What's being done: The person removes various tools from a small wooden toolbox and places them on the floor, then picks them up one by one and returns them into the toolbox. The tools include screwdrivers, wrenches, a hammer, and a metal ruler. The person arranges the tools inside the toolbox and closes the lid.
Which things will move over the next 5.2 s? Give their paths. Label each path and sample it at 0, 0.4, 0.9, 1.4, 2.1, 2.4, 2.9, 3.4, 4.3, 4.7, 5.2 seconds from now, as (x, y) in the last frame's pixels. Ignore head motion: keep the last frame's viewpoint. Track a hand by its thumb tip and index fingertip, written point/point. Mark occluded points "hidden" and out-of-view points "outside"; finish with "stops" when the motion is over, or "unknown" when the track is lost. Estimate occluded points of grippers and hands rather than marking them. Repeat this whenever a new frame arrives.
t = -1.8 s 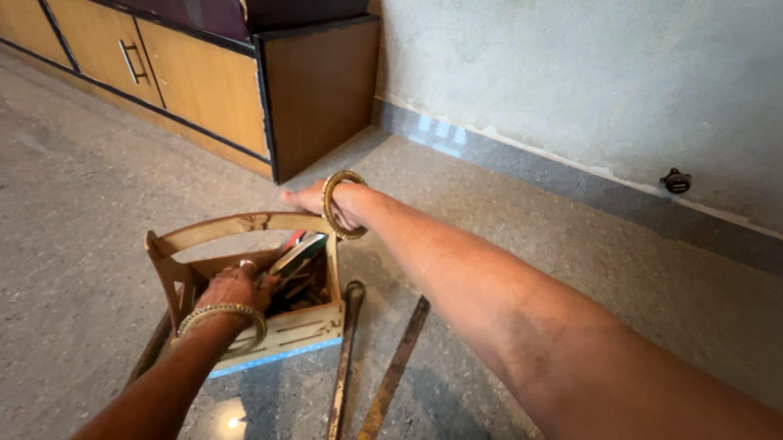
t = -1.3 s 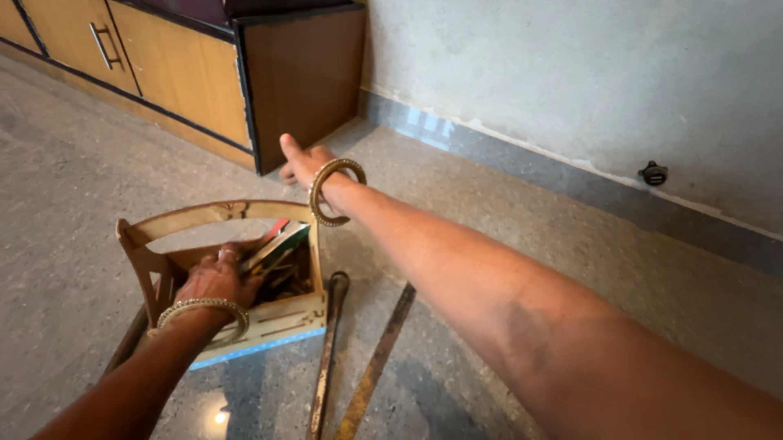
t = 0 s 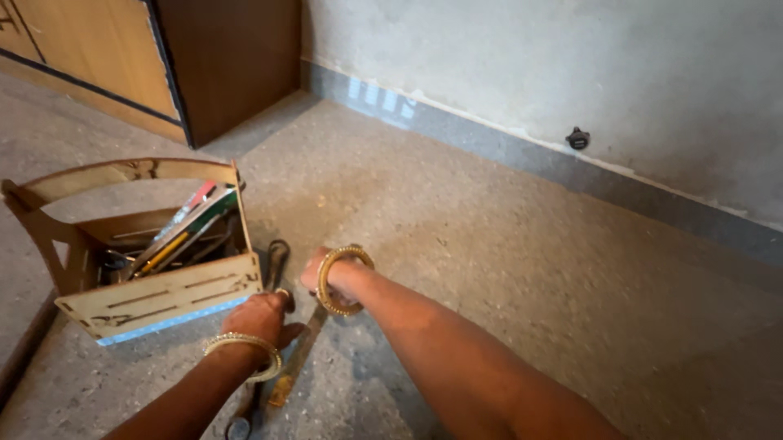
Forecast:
rusty hacksaw blade: (307, 339) (318, 326) (325, 334) (316, 309) (265, 239) (258, 154) (262, 40) (212, 96) (171, 144) (194, 161) (215, 175)
left hand: (301, 330)/(288, 309) (310, 353)/(278, 327) (299, 346)/(282, 340) (298, 319)/(284, 307) (234, 235)/(242, 199) (167, 206)/(159, 145) (141, 186)/(123, 129) (143, 229)/(137, 208) (148, 226)/(149, 209) (147, 226)/(135, 220) (144, 241)/(145, 234)
right hand: (320, 288)/(321, 288) (311, 307)/(315, 305) (329, 313)/(339, 312) (323, 310)/(318, 291) (279, 249)/(281, 231) (271, 175)/(272, 162) (261, 65)/(284, 76) (228, 101)/(235, 92) (196, 142)/(203, 138) (208, 144)/(220, 139) (255, 131)/(264, 171)

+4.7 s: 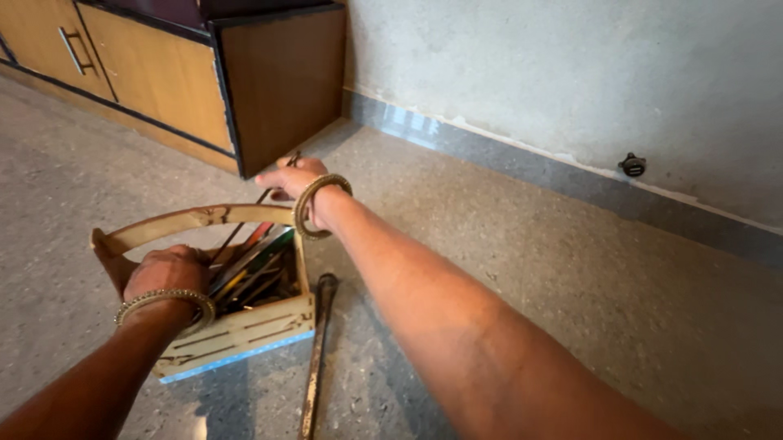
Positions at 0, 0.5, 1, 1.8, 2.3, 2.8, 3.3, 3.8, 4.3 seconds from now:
rusty hacksaw blade: (254, 208) (271, 219) (264, 219) stops
left hand: (200, 262)/(188, 255) (196, 277)/(196, 269) (208, 276)/(189, 267) (203, 301)/(194, 257) (203, 294)/(192, 273) (200, 301)/(188, 274) (216, 322)/(219, 284) (220, 333)/(220, 289) (189, 237)/(187, 189)
right hand: (261, 181)/(271, 174) (304, 166)/(311, 204) (307, 244)/(303, 275) (251, 287)/(252, 276) (265, 301)/(271, 291) (244, 297)/(256, 278) (242, 300)/(238, 288) (257, 319)/(255, 299) (219, 283)/(223, 275)

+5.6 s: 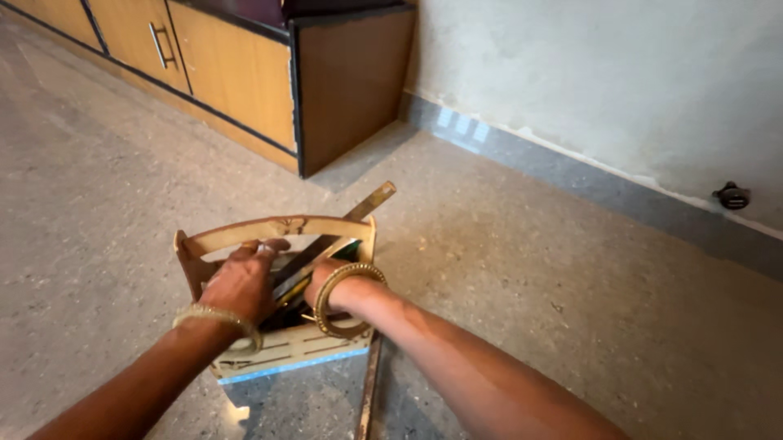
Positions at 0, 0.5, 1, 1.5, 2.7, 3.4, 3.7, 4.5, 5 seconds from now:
rusty hacksaw blade: (333, 233) (333, 233) (333, 233) (329, 214) (263, 179) (262, 182) (272, 181) (261, 180) (253, 176)
bunch of tools with green screwdriver and silver wrench: (313, 271) (313, 271) (319, 267) (317, 260) (266, 232) (262, 235) (270, 234) (264, 238) (258, 237)
left hand: (271, 280)/(282, 243) (289, 292)/(293, 274) (296, 316)/(286, 270) (297, 312)/(287, 279) (283, 280)/(265, 262) (280, 279)/(260, 258) (292, 278)/(270, 266) (292, 283)/(256, 269) (281, 275)/(253, 266)
right hand: (317, 282)/(317, 286) (317, 279)/(319, 277) (341, 269)/(334, 269) (330, 271)/(329, 258) (316, 287)/(318, 287) (313, 267)/(294, 250) (293, 225)/(293, 212) (303, 260)/(303, 250) (292, 310)/(290, 297)

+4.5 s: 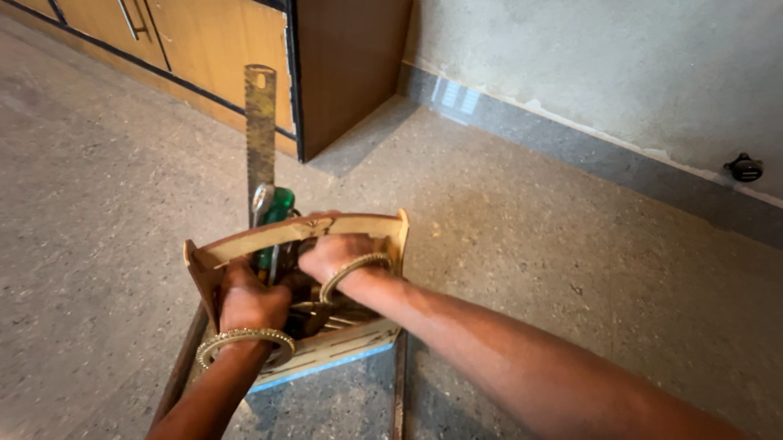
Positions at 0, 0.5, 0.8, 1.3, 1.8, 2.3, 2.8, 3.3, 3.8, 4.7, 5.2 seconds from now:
rusty hacksaw blade: (261, 165) (251, 161) (246, 151) (235, 146) (245, 153) (326, 168) (369, 192) (364, 211) stops
bunch of tools with green screwdriver and silver wrench: (269, 232) (263, 233) (261, 231) (256, 228) (263, 228) (309, 238) (335, 254) (339, 262) (339, 262) (337, 263) (314, 282)
open-ended steel wrench: hidden hidden hidden (310, 209) (305, 246) hidden hidden hidden hidden hidden hidden
left hand: (300, 278)/(258, 264) (287, 271)/(254, 261) (283, 274)/(259, 260) (285, 265)/(254, 244) (285, 268)/(248, 248) (321, 280)/(282, 252) (338, 295)/(308, 244) (311, 330)/(289, 279) (303, 331)/(278, 294) (282, 299)/(257, 272) (279, 305)/(249, 272)
right hand: (311, 253)/(310, 242) (301, 307)/(297, 292) (298, 292)/(301, 281) (313, 223)/(317, 212) (311, 238)/(312, 240) (327, 252)/(324, 250) (337, 268)/(333, 267) (360, 277)/(353, 290) (345, 302)/(306, 286) (313, 278)/(299, 269) (295, 255)/(293, 257)

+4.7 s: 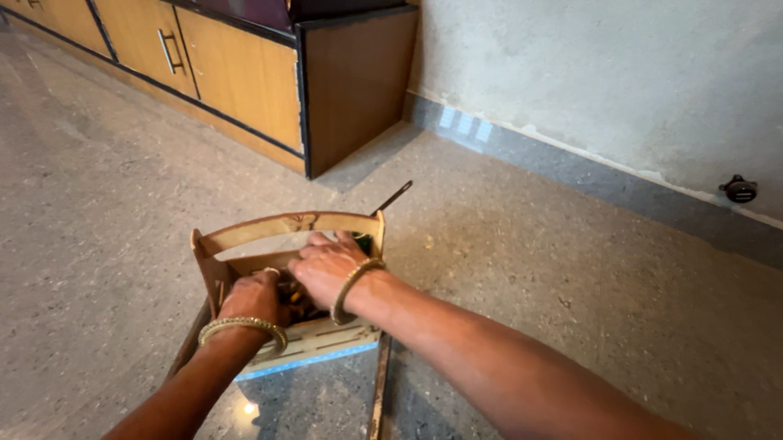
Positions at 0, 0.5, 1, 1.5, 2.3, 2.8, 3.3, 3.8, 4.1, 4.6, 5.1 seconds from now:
bunch of tools with green screwdriver and silver wrench: (330, 259) (309, 269) (301, 267) (298, 258) (298, 258) (298, 258) (298, 258) (298, 258) (298, 258) (298, 258) (347, 239)
left hand: (289, 303)/(269, 278) (286, 307)/(261, 277) (294, 311)/(283, 304) (285, 308)/(282, 296) (293, 302)/(290, 294) (295, 304)/(291, 288) (298, 295)/(290, 290) (300, 300)/(302, 291) (299, 303)/(282, 285) (297, 297)/(274, 276) (366, 244)/(346, 211)
right hand: (316, 281)/(304, 273) (301, 260)/(299, 263) (310, 260)/(300, 259) (322, 279)/(319, 279) (322, 269)/(316, 271) (340, 276)/(331, 274) (336, 276)/(318, 271) (361, 303)/(337, 288) (355, 297)/(337, 276) (351, 307)/(337, 299) (408, 207)/(397, 213)

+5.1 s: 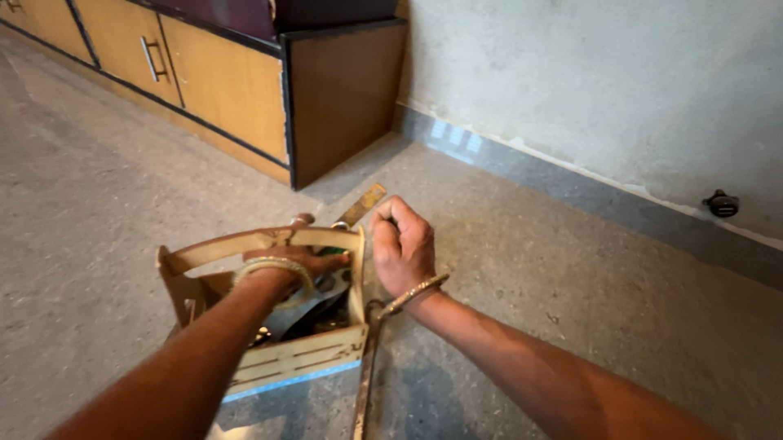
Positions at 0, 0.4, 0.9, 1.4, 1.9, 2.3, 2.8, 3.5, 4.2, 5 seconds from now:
long ring wrench: (365, 387) (365, 387) (365, 387) (365, 387) (365, 387) (365, 387) (365, 387) (365, 387) (354, 430) (289, 395)
bunch of tools with green screwdriver and silver wrench: (321, 257) (311, 272) (306, 261) (300, 278) stops
left hand: (347, 259)/(328, 224) (357, 257)/(344, 238) (332, 265)/(318, 226) (300, 301)/(274, 282) (280, 304)/(280, 295) (270, 281)/(248, 272) (267, 294)/(261, 279) (284, 390)/(303, 349) (273, 420)/(290, 383) (188, 320)/(225, 328)
right hand: (387, 222)/(376, 228) (374, 215)/(355, 236) (379, 223)/(352, 247) (386, 234)/(378, 253) (337, 256)/(332, 278) (329, 261)/(326, 280) (315, 296)/(300, 286) (338, 426)/(314, 422) outside (290, 416)/(272, 393)

